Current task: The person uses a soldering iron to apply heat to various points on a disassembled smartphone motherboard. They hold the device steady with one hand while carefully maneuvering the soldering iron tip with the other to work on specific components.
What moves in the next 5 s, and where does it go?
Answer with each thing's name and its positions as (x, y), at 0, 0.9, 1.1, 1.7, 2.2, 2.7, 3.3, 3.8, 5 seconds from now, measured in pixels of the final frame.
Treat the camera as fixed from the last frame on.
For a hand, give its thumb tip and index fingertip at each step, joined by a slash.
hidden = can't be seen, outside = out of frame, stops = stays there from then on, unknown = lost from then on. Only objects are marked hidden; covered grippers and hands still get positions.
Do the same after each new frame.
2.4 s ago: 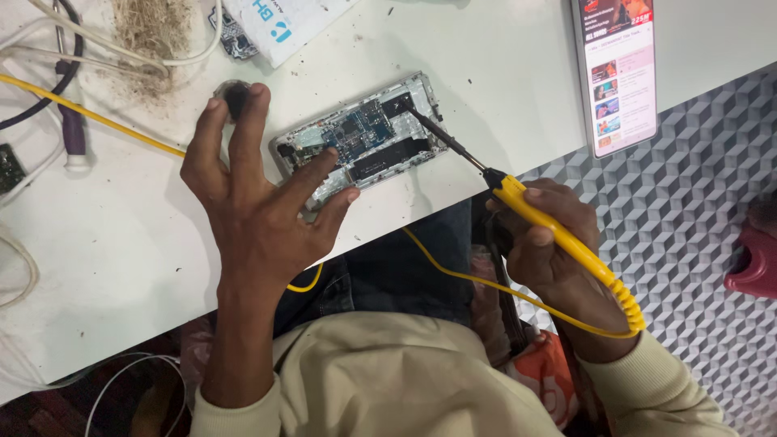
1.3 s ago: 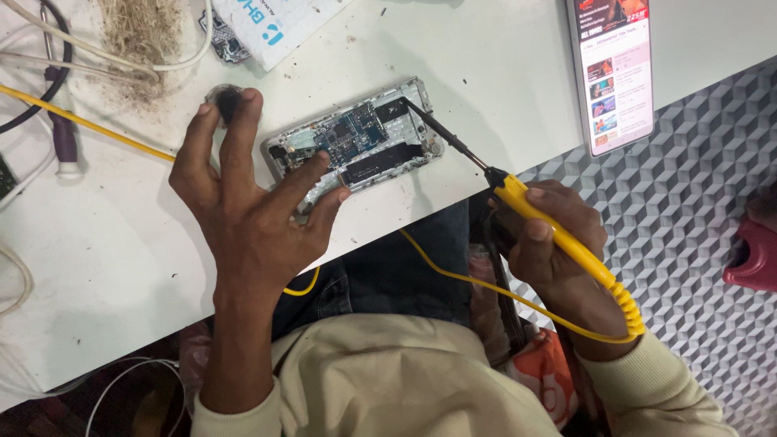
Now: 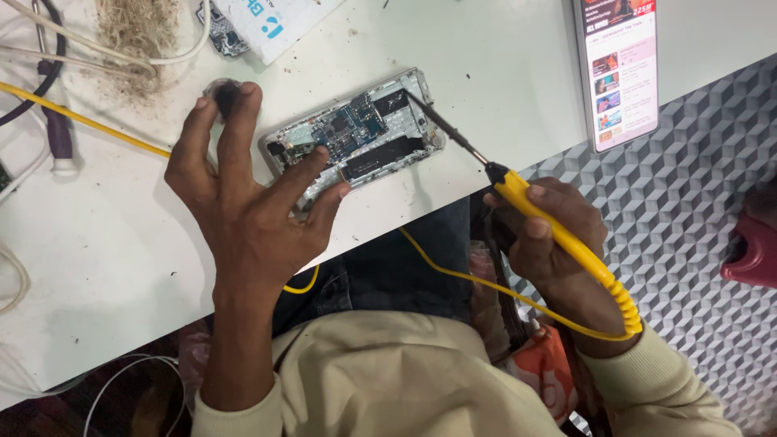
yellow soldering iron: (520, 194) (518, 196) (507, 211) (514, 205) (509, 213) (515, 207) (517, 202) (513, 204) (514, 208)
left hand: (349, 184)/(321, 156) (347, 183)/(320, 156) (345, 183)/(320, 156) (349, 183)/(321, 155) (346, 182)/(321, 155) (344, 177)/(325, 156) (341, 177)/(323, 156) (341, 174)/(321, 155) (336, 170)/(319, 152)
right hand: (524, 222)/(536, 193) (523, 211)/(536, 185) (511, 235)/(526, 206) (521, 226)/(537, 198) (518, 240)/(532, 211) (522, 232)/(536, 202) (526, 222)/(538, 195) (522, 231)/(532, 207) (524, 230)/(532, 209)

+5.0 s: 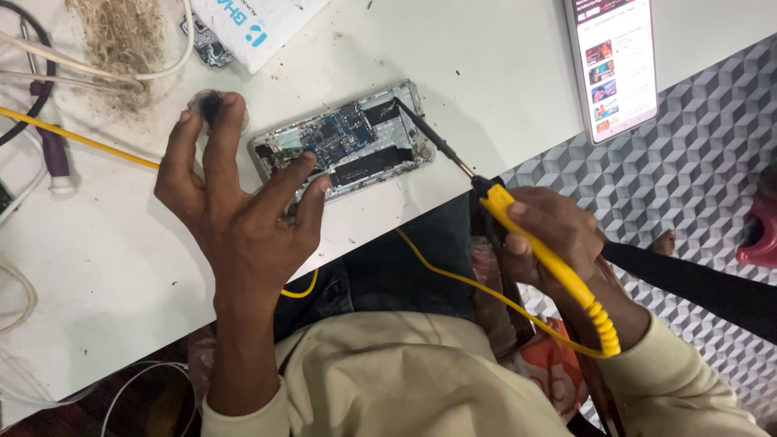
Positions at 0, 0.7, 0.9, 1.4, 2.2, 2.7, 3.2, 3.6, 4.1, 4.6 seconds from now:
yellow soldering iron: (504, 208) (498, 223) (491, 232) (492, 230) (492, 230) (494, 226) (502, 219) (489, 231) (480, 239) (474, 243)
right hand: (514, 229)/(522, 208) (508, 239)/(515, 219) (503, 248)/(501, 232) (502, 245)/(503, 234) (504, 244)/(503, 229) (509, 239)/(503, 228) (514, 235)/(524, 217) (502, 240)/(499, 233) (492, 256)/(496, 244) (479, 261)/(484, 244)

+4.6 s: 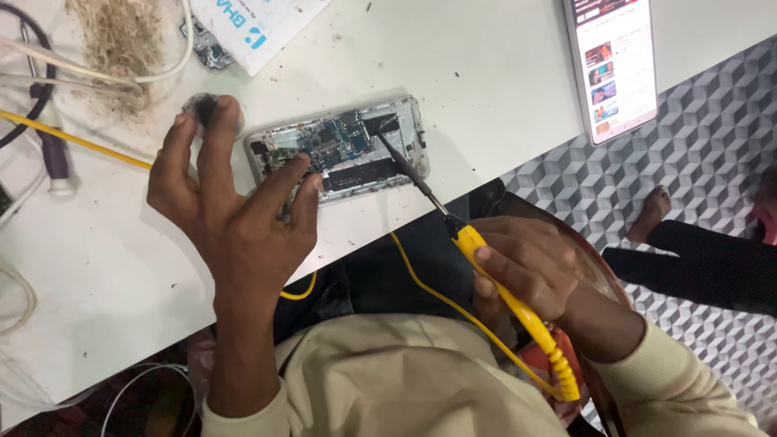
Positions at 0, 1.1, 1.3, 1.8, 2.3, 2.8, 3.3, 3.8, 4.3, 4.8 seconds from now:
yellow soldering iron: (474, 246) (486, 239) (484, 242) (462, 257) (460, 256) (471, 249) (450, 250) (443, 251) (452, 253) (451, 263)
opened silver smartphone chassis: (336, 152) (337, 155) (337, 156) (341, 159) (344, 160) (340, 163) (353, 162) (350, 160) (342, 158) (342, 154)
blue smartphone motherboard: (330, 140) (331, 143) (332, 142) (332, 151) (334, 153) (332, 154) (351, 166) (349, 162) (339, 161) (339, 159)
left hand: (316, 172)/(303, 166) (316, 169)/(303, 162) (315, 171)/(304, 164) (316, 177)/(301, 143) (322, 173)/(300, 142) (312, 179)/(298, 143) (263, 187)/(242, 113) (296, 170)/(301, 140) (264, 184)/(270, 174) (269, 168)/(257, 137)
right hand: (479, 265)/(483, 248) (496, 257)/(494, 242) (493, 262)/(492, 247) (456, 288)/(466, 260) (463, 284)/(470, 255) (473, 298)/(479, 244) (439, 303)/(444, 254) (436, 305)/(434, 262) (448, 316)/(445, 263) (454, 327)/(448, 270)

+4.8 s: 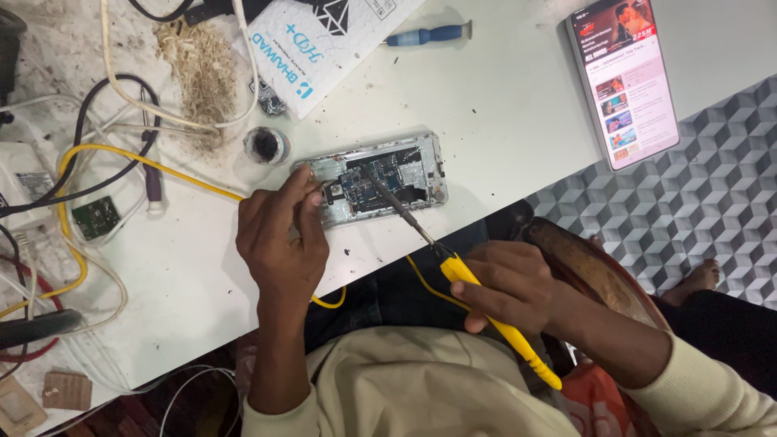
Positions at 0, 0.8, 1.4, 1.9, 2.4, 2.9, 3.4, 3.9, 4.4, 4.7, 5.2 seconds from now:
yellow soldering iron: (460, 276) (457, 282) (444, 293) (443, 287) (441, 286) (440, 284) (443, 282) (458, 268) (472, 243) (477, 234) (453, 253)
blue smartphone motherboard: (368, 185) (370, 178) (372, 173) (373, 173) (373, 172) (372, 171) (371, 172) (372, 170) (371, 168) stops
left hand: (312, 191)/(304, 167) (320, 187)/(321, 180) (331, 192)/(305, 147) (331, 193)/(307, 148) (330, 194)/(312, 149) (330, 191)/(314, 150) (330, 192)/(316, 151) (330, 192)/(319, 152) (331, 189)/(316, 150) stops
right hand: (461, 333)/(457, 282) (459, 339)/(454, 289) (448, 350)/(441, 299) (445, 347)/(438, 294) (442, 345)/(435, 294) (441, 340)/(434, 293) (442, 338)/(440, 287) (459, 311)/(455, 268) (491, 272)/(473, 233) (493, 253)/(479, 218) (459, 274)/(456, 253)

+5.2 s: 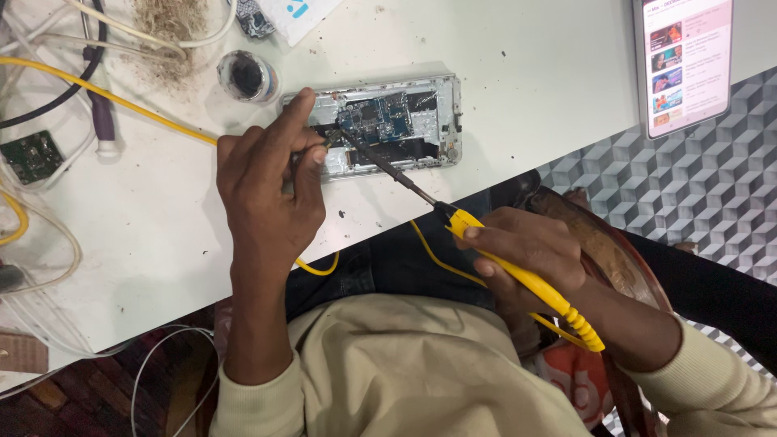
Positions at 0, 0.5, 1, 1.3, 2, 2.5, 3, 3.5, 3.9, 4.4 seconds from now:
yellow soldering iron: (470, 229) (464, 234) (449, 247) (446, 243) (453, 246) stops
left hand: (321, 142)/(305, 93) (315, 146)/(307, 95) (315, 145)/(306, 96) (319, 147)/(305, 99) (324, 151)/(306, 99) (319, 150)/(309, 103) (327, 151)/(306, 99) (320, 155)/(312, 104) (317, 159)/(311, 97) (312, 157)/(317, 99)
right hand: (475, 253)/(473, 229) (471, 252)/(466, 238) (446, 267)/(444, 251) (442, 267)/(444, 250) (449, 265)/(446, 250) (450, 268)/(448, 255) (450, 265)/(447, 253) (454, 271)/(449, 259) stops

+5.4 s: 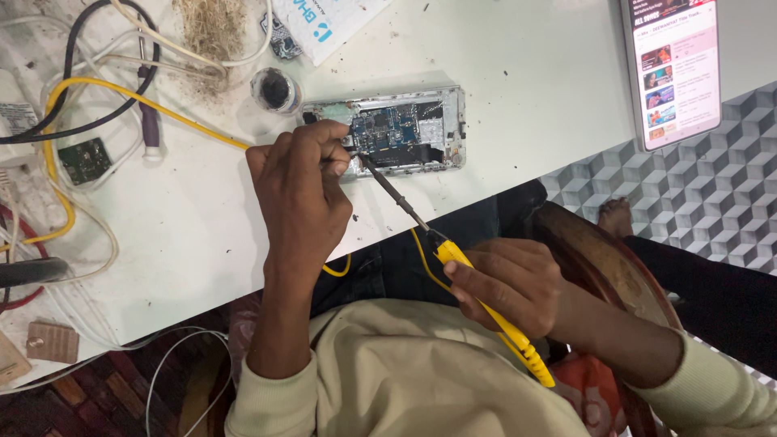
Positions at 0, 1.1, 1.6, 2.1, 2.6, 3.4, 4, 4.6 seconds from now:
yellow soldering iron: (456, 261) (474, 234) (470, 241) (465, 232) (461, 233) stops
opened silver smartphone chassis: (384, 134) (385, 126) (385, 133) (378, 119) stops
blue smartphone motherboard: (382, 129) (385, 119) (382, 125) (375, 113) stops
left hand: (329, 162)/(342, 128) (339, 159)/(334, 135) (336, 159)/(331, 149) (332, 147)/(325, 123) (328, 142)/(326, 133) (319, 152)/(325, 115) (328, 143)/(325, 129) (330, 157)/(344, 127)
right hand: (454, 275)/(455, 259) (469, 258)/(473, 238) (462, 269)/(465, 246) (459, 264)/(464, 237) (453, 275)/(462, 238) (451, 285)/(459, 243) stops

